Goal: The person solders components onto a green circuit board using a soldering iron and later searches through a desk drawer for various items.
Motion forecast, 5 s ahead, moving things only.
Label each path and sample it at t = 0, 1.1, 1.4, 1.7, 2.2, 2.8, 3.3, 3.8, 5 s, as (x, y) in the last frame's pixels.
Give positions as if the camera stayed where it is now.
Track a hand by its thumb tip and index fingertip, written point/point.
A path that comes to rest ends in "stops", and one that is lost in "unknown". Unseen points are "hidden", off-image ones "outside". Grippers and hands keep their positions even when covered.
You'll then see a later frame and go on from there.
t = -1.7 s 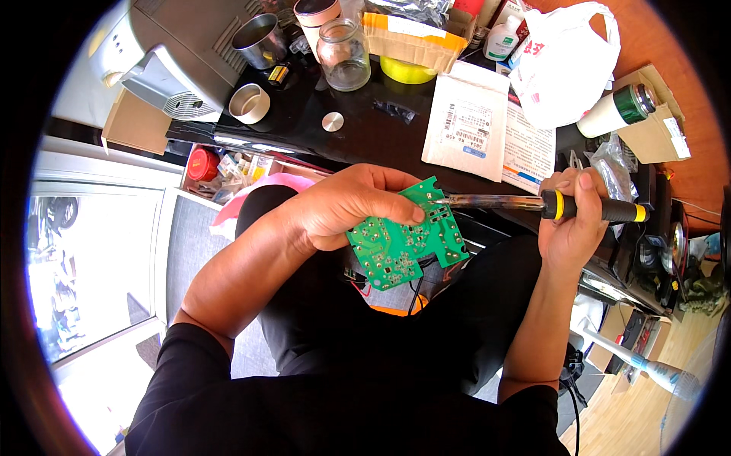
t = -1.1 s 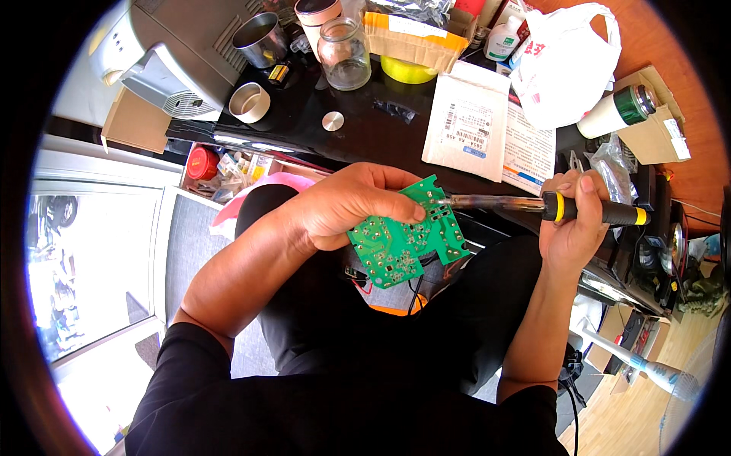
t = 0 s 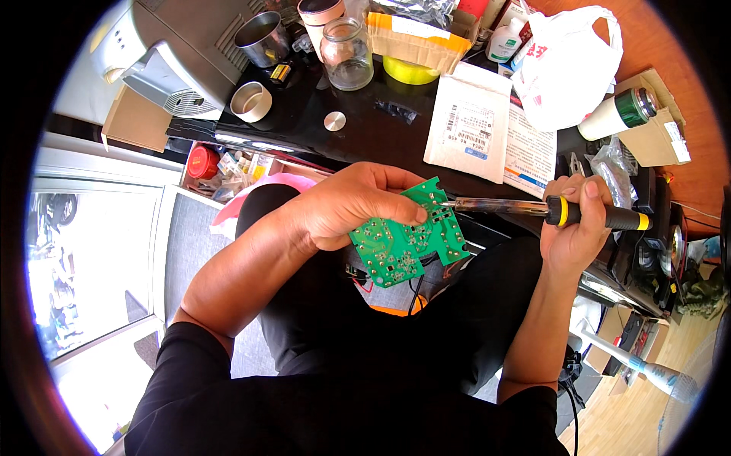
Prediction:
green circuit board: (408, 236) (408, 237) (409, 237) (409, 238) (411, 230) (406, 226) (376, 133) (386, 139) (396, 125)
black and yellow soldering iron: (552, 210) (553, 211) (553, 215) (553, 215) (585, 193) (584, 192) (582, 195) (607, 239) (602, 216)
left hand: (426, 217)/(437, 200) (424, 219)/(436, 199) (423, 222)/(436, 197) (423, 223)/(437, 198) (421, 210)/(442, 195) (416, 203)/(437, 189) (390, 115)/(402, 112) (399, 126)/(410, 98) (410, 120)/(411, 104)
right hand: (589, 185)/(575, 199) (590, 188)/(577, 204) (590, 189)/(579, 206) (592, 191)/(579, 207) (631, 193)/(606, 206) (625, 187)/(604, 200) (620, 192)/(602, 197) (644, 241)/(631, 239) (638, 220)/(623, 219)

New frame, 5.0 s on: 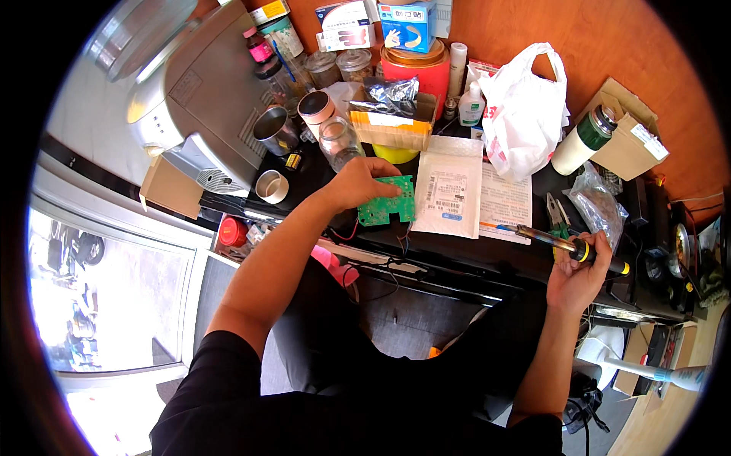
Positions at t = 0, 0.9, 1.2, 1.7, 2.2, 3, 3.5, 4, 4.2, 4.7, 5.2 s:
green circuit board: (386, 201) (375, 219) (383, 224) stops
black and yellow soldering iron: (569, 245) (571, 241) (569, 232) (595, 231) (589, 235) (577, 243) (584, 238) (580, 234) (581, 237) stops
white drawer of medicines: (240, 238) (240, 238) (240, 238) (240, 238) (256, 247) (257, 256) (253, 258) stops
small clear plastic packet: hidden hidden hidden (246, 275) (246, 275) (246, 275) (246, 275) (246, 275) (244, 283) (249, 285) (264, 282)
left hand: (397, 195)/(398, 180) (373, 207)/(369, 186) (369, 222)/(365, 195) (263, 243)/(252, 234) (268, 281)/(271, 269) (267, 300)/(266, 290) (266, 310)/(264, 300) (263, 306)/(259, 296) (263, 293)/(255, 284) (269, 288)/(267, 282) (268, 283)/(267, 280)
right hand: (606, 237)/(591, 242) (602, 236)/(590, 236) (601, 225)/(585, 230) (611, 223)/(599, 237) (618, 223)/(613, 251) (586, 229)/(585, 254) (591, 228)/(589, 252) (588, 224)/(587, 244) (590, 225)/(589, 249) stops

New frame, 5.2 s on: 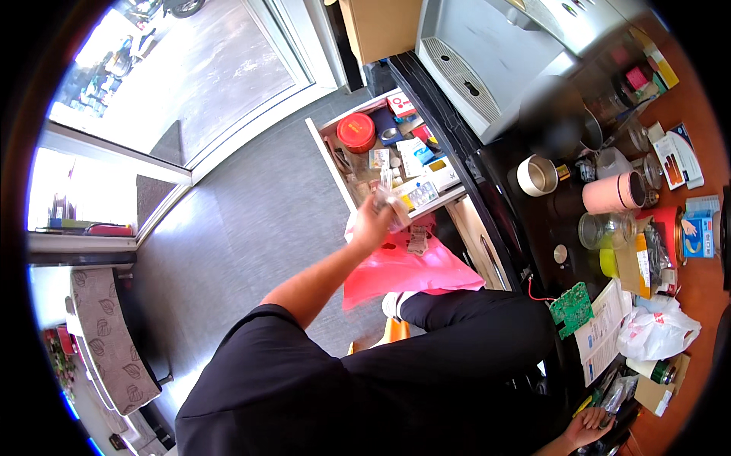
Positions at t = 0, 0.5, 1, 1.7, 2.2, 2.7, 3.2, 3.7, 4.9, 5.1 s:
small clear plastic packet: (389, 203) (352, 173) (357, 170) (301, 156) (339, 160) (370, 163) (374, 162) stops
left hand: (390, 207)/(388, 199) (354, 169)/(351, 165) (363, 174)/(359, 166) (306, 152)/(297, 149) (346, 164)/(341, 160) (371, 170)/(361, 151) (368, 166)/(360, 147) (369, 145)/(340, 117) (359, 120)/(350, 126) (360, 124)/(350, 129)

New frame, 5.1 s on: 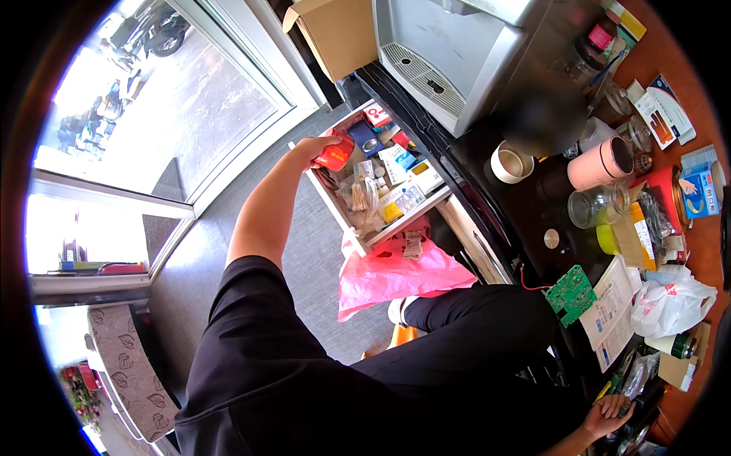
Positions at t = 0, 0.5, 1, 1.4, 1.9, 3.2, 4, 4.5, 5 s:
jar with red lid: (335, 150) (343, 121) (334, 142) (335, 149) stops
white and yellow medicine box: (425, 177) (425, 177) (425, 177) (425, 177) (425, 177) (375, 195) (374, 205) (368, 193) (325, 160)
left hand: (340, 141)/(332, 146) (338, 127)/(337, 117) (339, 149)/(319, 122) (344, 159)/(322, 131) (396, 173)/(389, 151) (375, 212)/(362, 185) (373, 225)/(364, 198) (364, 216)/(351, 186) (326, 181)/(307, 156)

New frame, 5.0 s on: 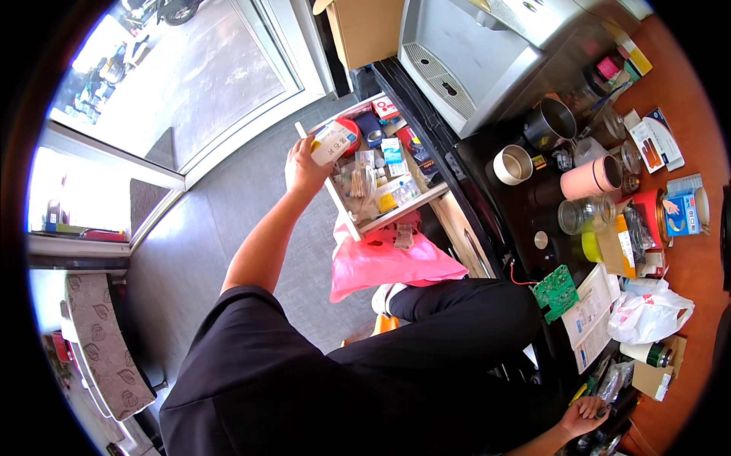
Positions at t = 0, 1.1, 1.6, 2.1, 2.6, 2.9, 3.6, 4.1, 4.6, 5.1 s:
white drawer of medicines: (372, 164) (372, 164) (372, 164) (372, 164) (372, 164) (372, 164) (374, 162) (397, 157) (403, 149) (403, 149)
white and yellow medicine box: (331, 142) (375, 156) (418, 174) (423, 172) (423, 172) (423, 172) (423, 172) hidden hidden hidden
pink plastic bag: (389, 258) (389, 258) (389, 258) (389, 258) (389, 258) (389, 258) (389, 258) (389, 258) (397, 227) (355, 187)
left hand: (328, 163)/(314, 137) (370, 174)/(365, 145) (413, 191)/(407, 165) (402, 178)/(395, 158) (316, 186)/(323, 193) (319, 175)/(335, 180) (330, 165)/(344, 171) (383, 140)/(386, 153) (396, 276)/(416, 234) (317, 176)/(314, 170)

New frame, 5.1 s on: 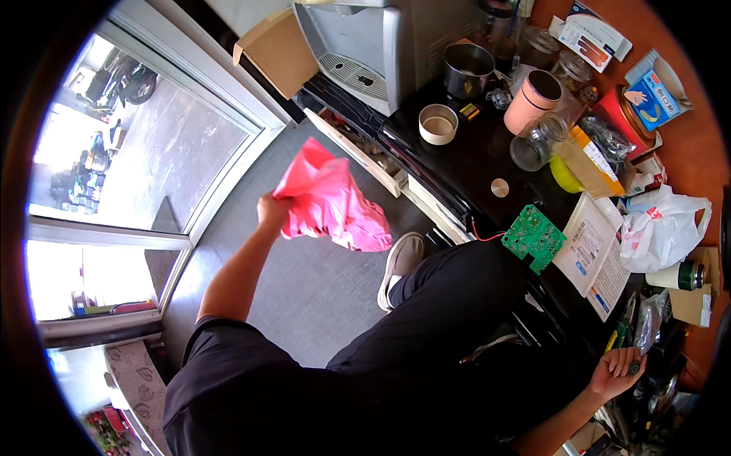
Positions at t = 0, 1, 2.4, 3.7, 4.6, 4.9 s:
black and yellow soldering iron: (634, 366) (635, 364) (635, 366) (638, 362) (627, 338) (627, 345)
pink plastic bag: (328, 199) (332, 173) stops
white drawer of tools: (436, 210) (436, 210) (429, 221) (433, 222) (416, 212) (420, 210)
left hand: (289, 200)/(287, 197) (383, 233)/(381, 230) (422, 242)/(433, 243) (432, 252)/(432, 245) (427, 242)/(434, 241) (423, 239)/(430, 241)
right hand: (645, 355)/(634, 365) (646, 353)/(636, 361) (646, 352)/(636, 361) (648, 347)/(639, 356) (644, 343)/(630, 346) (643, 353)/(631, 357)

